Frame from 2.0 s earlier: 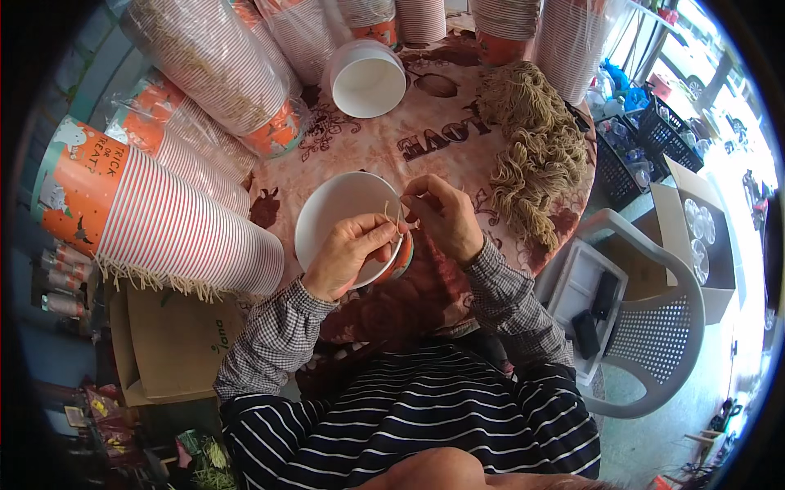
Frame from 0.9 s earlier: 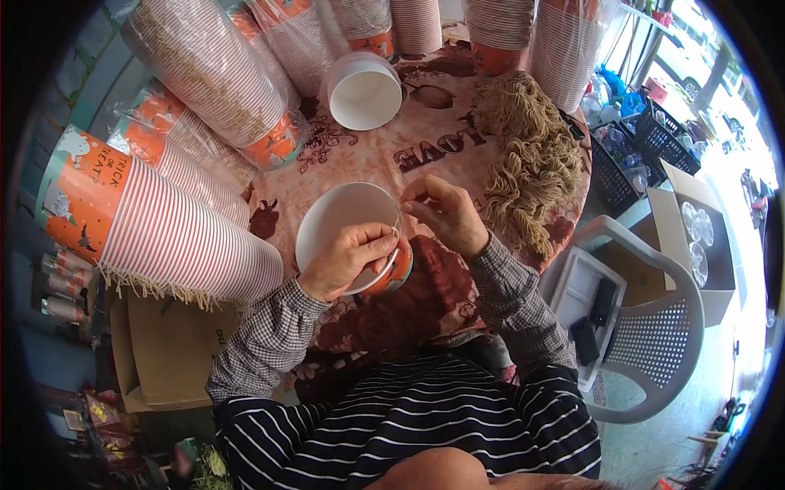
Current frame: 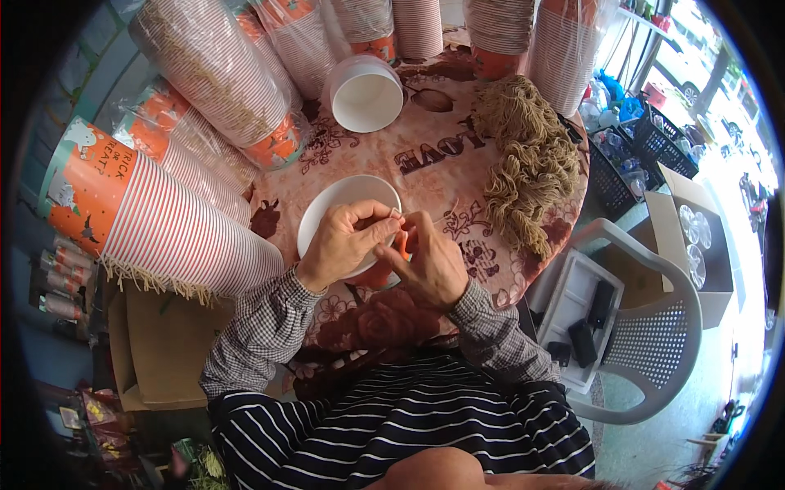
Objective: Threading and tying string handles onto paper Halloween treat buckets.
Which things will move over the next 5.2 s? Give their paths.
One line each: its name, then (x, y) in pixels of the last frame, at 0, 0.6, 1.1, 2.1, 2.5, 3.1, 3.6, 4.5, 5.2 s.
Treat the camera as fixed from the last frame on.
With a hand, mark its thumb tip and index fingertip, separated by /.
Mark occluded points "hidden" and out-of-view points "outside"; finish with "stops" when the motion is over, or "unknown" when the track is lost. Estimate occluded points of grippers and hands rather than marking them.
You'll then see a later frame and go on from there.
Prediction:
orange Halloween paper bucket with white inside: (353, 229) (394, 267) (388, 249) (372, 246) stops
piece of tan twine: (402, 222) (374, 193) (362, 173) (331, 195) (333, 195) (318, 185) (324, 206) stops
left hand: (399, 221)/(401, 222) (367, 178)/(372, 181) (348, 175)/(357, 171) (322, 195)/(329, 193) (319, 201)/(326, 197) (317, 198)/(327, 198) (312, 202)/(323, 201) (323, 218)/(328, 209) (330, 221)/(328, 219)
right hand: (386, 251)/(412, 223) (404, 206)/(390, 199) (373, 176)/(371, 157) (344, 194)/(343, 185) (344, 186)/(348, 181) (318, 172)/(325, 163) (331, 206)/(333, 198) stops

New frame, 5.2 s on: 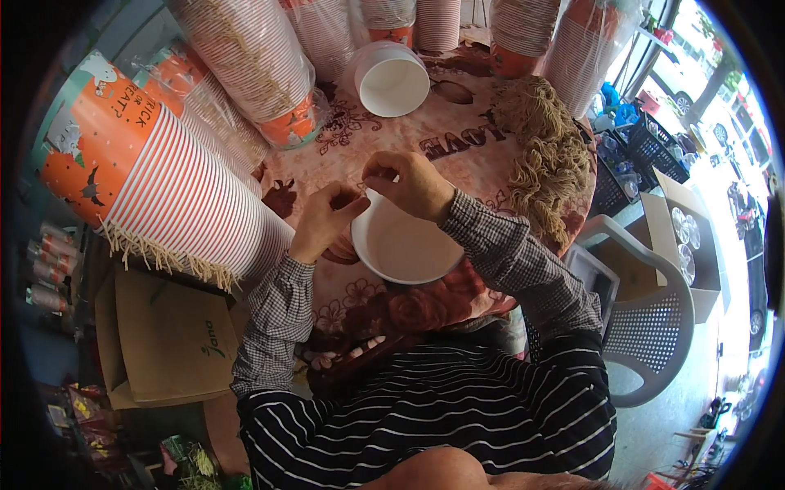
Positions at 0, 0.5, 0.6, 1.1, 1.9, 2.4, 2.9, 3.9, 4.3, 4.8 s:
orange Halloween paper bucket with white inside: (408, 229) (408, 184) (410, 182) (379, 191) (384, 194) (384, 195) (385, 194) (387, 198) stops
piece of tan twine: (363, 187) (364, 172) (368, 179) (355, 216) (349, 214) (347, 213) (338, 190) (341, 193) (342, 213) (345, 216)
left hand: (365, 199)/(361, 198) (358, 177)/(360, 164) (361, 186)/(361, 172) (335, 220)/(333, 199) (329, 216)/(328, 208) (336, 225)/(330, 213) (336, 178)/(338, 168) (351, 218)/(356, 212) (344, 229)/(349, 221) (352, 238)/(353, 229)
right hand: (374, 181)/(371, 176) (381, 171)/(381, 166) (383, 176)/(381, 172) (385, 208)/(383, 201) (363, 205)/(364, 198) (362, 203)/(361, 196) (347, 203)/(343, 200) (358, 205)/(356, 199) stops

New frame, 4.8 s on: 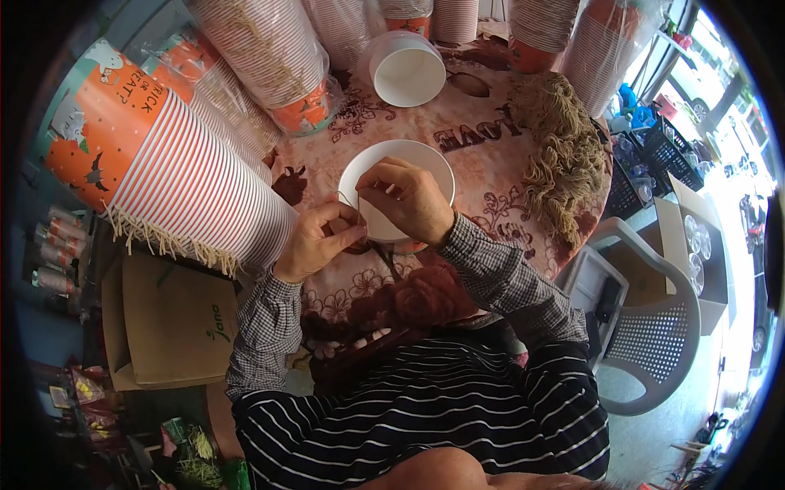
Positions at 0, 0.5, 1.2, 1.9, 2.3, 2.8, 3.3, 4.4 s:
piece of tan twine: (355, 206) (347, 213) (357, 198) (354, 197) (345, 184) (328, 204) (347, 190) (346, 194)
left hand: (361, 228)/(362, 219) (346, 220)/(342, 209) (366, 209)/(368, 204) (348, 201)/(352, 197) (334, 188)/(339, 189) (317, 213)/(324, 213) (339, 204)/(344, 205) (330, 205)/(334, 204)
right hand: (370, 192)/(367, 185) (357, 209)/(356, 209) (365, 185)/(364, 188) (364, 188)/(360, 189) (357, 180)/(353, 174) (350, 240)/(368, 223) (358, 184)/(356, 186) (367, 185)/(366, 179)

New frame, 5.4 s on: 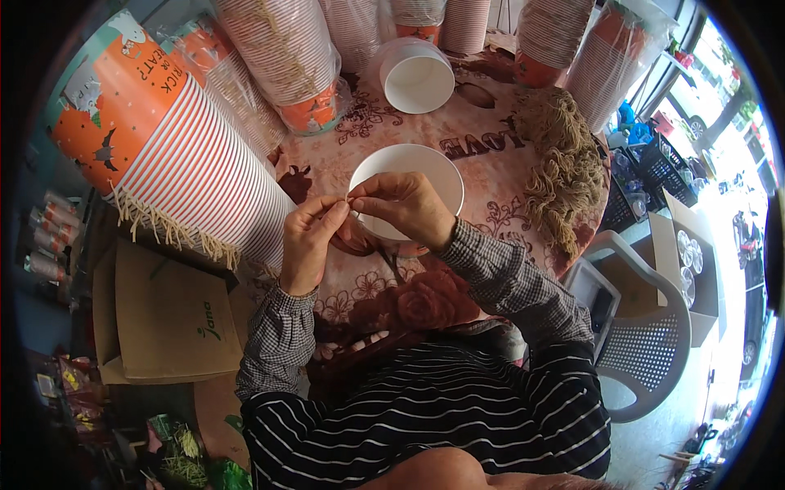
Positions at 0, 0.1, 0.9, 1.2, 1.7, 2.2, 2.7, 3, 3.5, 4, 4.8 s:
piece of tan twine: (350, 201) (348, 203) (352, 209) (351, 206) (352, 209) (353, 204) (356, 204) (355, 204) (351, 203) (351, 206) (374, 175)
left hand: (342, 203)/(352, 200) (342, 204)/(351, 201) (347, 211)/(345, 202) (349, 210)/(345, 202) (344, 208)/(350, 206) (337, 199)/(351, 201) (342, 200)/(351, 195) (342, 204)/(348, 196) (330, 199)/(335, 196) (338, 213)/(343, 208) (352, 214)/(356, 203)
right hand: (359, 206)/(355, 199) (357, 208)/(355, 200) (367, 210)/(365, 199) (364, 208)/(365, 199) (365, 209)/(364, 201) (367, 207)/(363, 192) (367, 205)/(367, 195) (370, 205)/(367, 197) (375, 205)/(372, 199) (366, 188)/(364, 190) (404, 117)/(396, 110)

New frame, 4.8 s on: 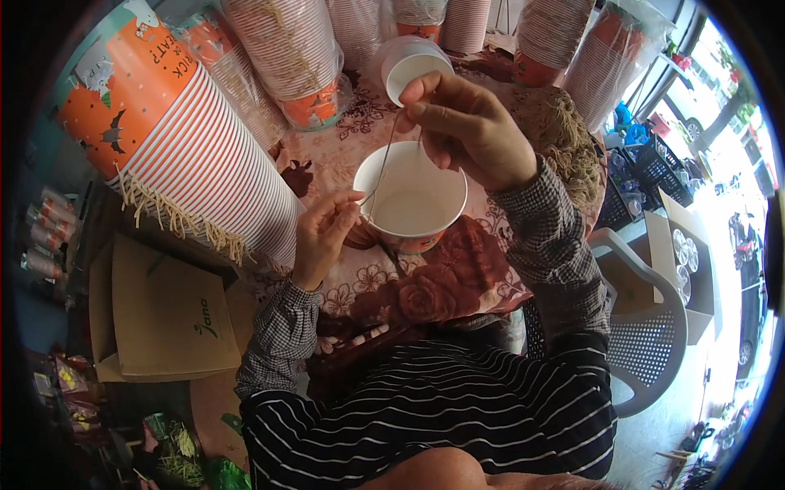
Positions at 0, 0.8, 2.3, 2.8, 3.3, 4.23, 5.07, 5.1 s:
orange Halloween paper bucket with white inside: (410, 195) (424, 189) (410, 195) (418, 189) (421, 188) (454, 189) (488, 255) (490, 259)
piece of tan twine: (381, 165) (386, 159) (377, 218) (386, 217) (389, 211) (417, 203) (454, 261) (457, 265)
left hand: (357, 205)/(361, 195) (360, 202)/(357, 201) (372, 221)/(373, 215) (378, 222)/(379, 217) (376, 217)/(377, 213) (416, 210)/(416, 197) (454, 269)/(450, 258) (453, 274)/(451, 263)
right hand: (415, 108)/(407, 101) (439, 98)/(425, 93) (387, 228)/(388, 221) (400, 217)/(400, 210) (408, 208)/(406, 202) (437, 212)/(438, 200) (477, 259)/(477, 252) (481, 264)/(481, 257)

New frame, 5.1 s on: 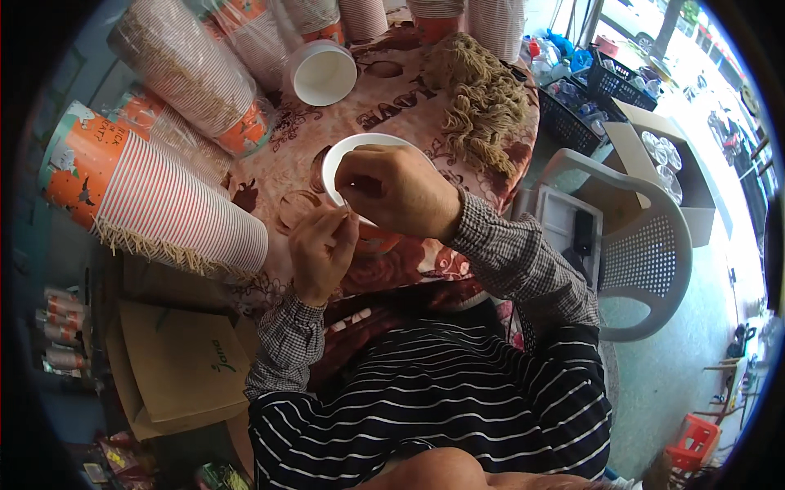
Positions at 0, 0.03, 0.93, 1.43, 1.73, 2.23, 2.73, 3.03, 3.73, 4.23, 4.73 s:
orange Halloween paper bucket with white inside: (378, 191) (378, 194) (413, 345) (397, 343) (388, 347) (389, 345) (390, 341) (391, 340) (392, 340) (392, 341) (385, 351)
piece of tan twine: (346, 206) (347, 208) (376, 315) (373, 316) (356, 312) (360, 299) (364, 291) stops
left hand: (359, 217)/(354, 208) (358, 220)/(353, 212) (375, 324)/(374, 305) (370, 321)/(370, 311) (364, 326)/(363, 320) (364, 315)/(362, 312) (364, 308)/(361, 310) (364, 307)/(361, 308) (365, 308)/(360, 307) (365, 310)/(361, 311) (364, 323)/(360, 314)
right hand: (353, 193)/(352, 188) (355, 196)/(354, 190) (362, 295)/(358, 287) (352, 291)/(350, 285) (350, 301)/(351, 298) (361, 279)/(362, 281) (370, 267)/(370, 268) (368, 266)/(369, 268) (371, 267)/(372, 268) (372, 266)/(372, 267) (368, 262)/(367, 263)

